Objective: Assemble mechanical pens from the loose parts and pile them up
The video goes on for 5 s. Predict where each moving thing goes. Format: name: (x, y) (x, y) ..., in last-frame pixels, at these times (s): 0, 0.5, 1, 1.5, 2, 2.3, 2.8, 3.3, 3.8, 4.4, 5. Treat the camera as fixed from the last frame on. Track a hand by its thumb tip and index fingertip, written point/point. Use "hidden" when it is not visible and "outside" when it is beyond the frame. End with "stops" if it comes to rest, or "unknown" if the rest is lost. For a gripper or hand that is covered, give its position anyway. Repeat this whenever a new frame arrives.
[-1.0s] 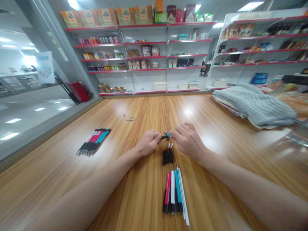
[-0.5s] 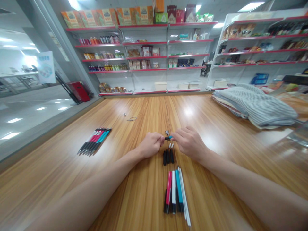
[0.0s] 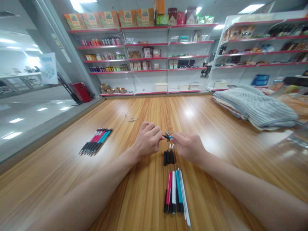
teal pen with black grip: (169, 137) (148, 118) (125, 126) (106, 133) (88, 140) stops
left hand: (163, 136)/(160, 138) (142, 123)/(141, 123) unknown
right hand: (173, 139)/(175, 142) (177, 133)/(177, 123) (178, 134)/(175, 128) (178, 135)/(175, 133) (179, 134)/(175, 134) (179, 135)/(175, 134) (179, 132)/(178, 128) (177, 134)/(172, 136) (178, 131)/(178, 138) (173, 140)/(173, 141) (175, 140)/(171, 140)

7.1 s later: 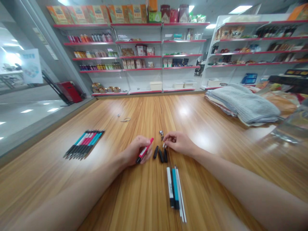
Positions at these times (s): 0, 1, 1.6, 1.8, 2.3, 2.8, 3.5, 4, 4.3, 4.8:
pink pen barrel: (145, 151) (153, 139) (157, 142) (158, 142) (158, 142) (156, 142) (154, 146) (153, 140) (158, 142) (158, 142)
left hand: (152, 144)/(146, 155) (156, 139)/(156, 142) (158, 144)/(160, 147) (158, 144)/(161, 146) (158, 144)/(160, 147) (159, 145)/(159, 148) (158, 148)/(157, 151) (158, 142)/(160, 138) (159, 144)/(162, 141) (159, 144)/(160, 142)

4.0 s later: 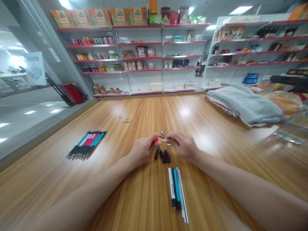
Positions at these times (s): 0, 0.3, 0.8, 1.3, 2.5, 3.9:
pink pen barrel: (154, 141) (159, 143) (159, 142) (159, 146) (142, 134) (149, 141)
white pen refill: (183, 194) (183, 194) (183, 194) (183, 194) (202, 182) (170, 133)
left hand: (160, 142)/(161, 138) (161, 144)/(164, 142) (160, 144)/(162, 142) (159, 147)/(161, 145) (140, 126)/(144, 129) (157, 137)/(160, 141)
right hand: (168, 141)/(167, 140) (167, 143)/(165, 142) (167, 142)/(166, 141) (165, 141)/(172, 148) (194, 169)/(198, 164) (181, 127)/(182, 127)

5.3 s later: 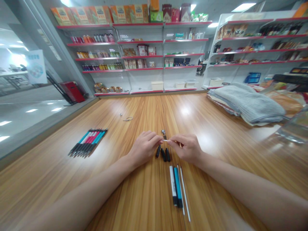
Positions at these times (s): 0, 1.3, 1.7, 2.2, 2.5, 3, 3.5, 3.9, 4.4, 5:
white pen refill: (165, 141) (165, 141) (167, 143) (165, 141) (165, 141) (160, 139) (155, 137) (156, 138) (156, 139) (157, 133)
left hand: (161, 143)/(162, 141) (162, 144)/(160, 145) (163, 147)/(161, 147) (159, 145)/(158, 146) (160, 145)/(159, 148) (163, 145)/(163, 146) (152, 139)/(152, 141) (154, 140)/(152, 143) (153, 140)/(152, 143) (154, 136)/(154, 139)
right hand: (169, 143)/(171, 145) (168, 143)/(167, 144) (168, 145)/(170, 150) (170, 143)/(168, 143) (169, 144)/(168, 145) (169, 144)/(171, 147) (172, 140)/(167, 138) (170, 142)/(165, 138) (170, 142)/(165, 138) (173, 133)/(170, 133)

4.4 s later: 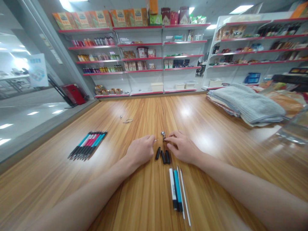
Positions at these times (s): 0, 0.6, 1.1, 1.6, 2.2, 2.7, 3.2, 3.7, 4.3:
right hand: (170, 144)/(165, 140) (173, 134)/(169, 135) (173, 131)/(170, 132) (172, 136)/(175, 139) (171, 138)/(174, 140) (171, 138)/(172, 141) (170, 140)/(171, 141) (171, 137)/(170, 140) (169, 139)/(167, 141)

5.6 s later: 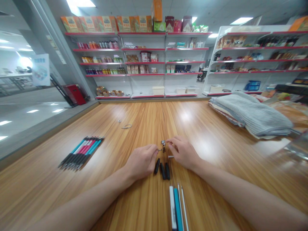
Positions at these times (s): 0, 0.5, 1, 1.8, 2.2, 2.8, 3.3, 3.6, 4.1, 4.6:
right hand: (171, 145)/(167, 143) (165, 154)/(163, 153) (168, 150)/(167, 150) (168, 151)/(166, 151) (169, 150)/(167, 150) (167, 152)/(165, 152) (168, 151)/(168, 152) (167, 152)/(166, 153) (171, 152)/(169, 147) (173, 158)/(169, 157)

